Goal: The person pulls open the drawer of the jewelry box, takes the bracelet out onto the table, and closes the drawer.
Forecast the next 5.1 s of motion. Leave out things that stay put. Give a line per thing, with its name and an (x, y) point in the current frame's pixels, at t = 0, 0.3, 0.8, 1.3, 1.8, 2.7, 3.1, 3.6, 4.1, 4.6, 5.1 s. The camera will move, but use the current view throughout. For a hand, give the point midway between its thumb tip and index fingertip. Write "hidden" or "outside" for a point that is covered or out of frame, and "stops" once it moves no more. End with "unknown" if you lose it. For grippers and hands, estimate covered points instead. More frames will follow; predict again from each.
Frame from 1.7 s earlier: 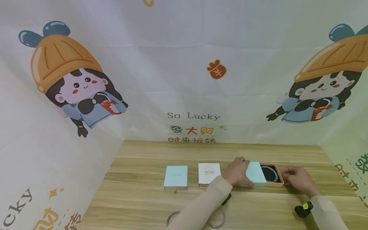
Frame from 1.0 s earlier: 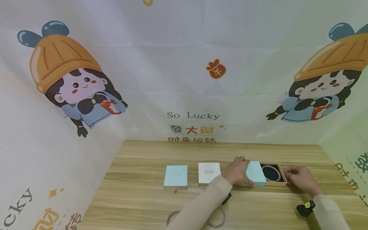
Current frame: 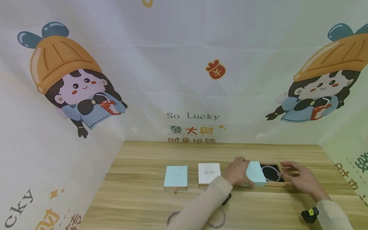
translucent pale purple bracelet: (271, 173) (271, 173) (271, 172) (267, 171) (267, 170) (272, 172) (266, 184) (256, 205) (255, 213) stops
right hand: (268, 165) (261, 167) (257, 168) (254, 169) (254, 169) (256, 169) (249, 180) (241, 200) (240, 206) (243, 197) (256, 176)

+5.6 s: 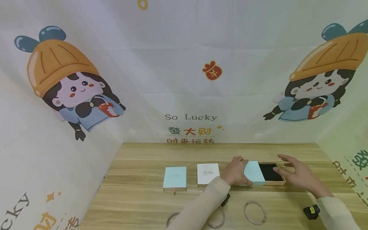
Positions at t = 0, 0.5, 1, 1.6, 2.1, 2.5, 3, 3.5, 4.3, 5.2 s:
left hand: (242, 168) (242, 168) (242, 168) (242, 169) (242, 168) (242, 169) (242, 168) (243, 169) (236, 165) (234, 170)
right hand: (264, 159) (271, 159) (270, 166) (270, 168) (266, 168) (263, 169) (252, 169) (252, 169) (250, 160) (249, 167)

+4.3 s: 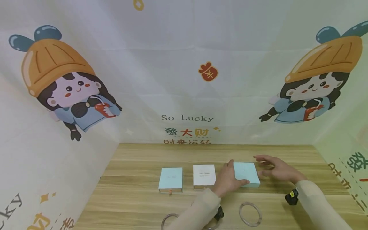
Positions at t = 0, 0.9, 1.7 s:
left hand: (232, 166) (230, 172) (224, 163)
right hand: (246, 161) (245, 168) (248, 176)

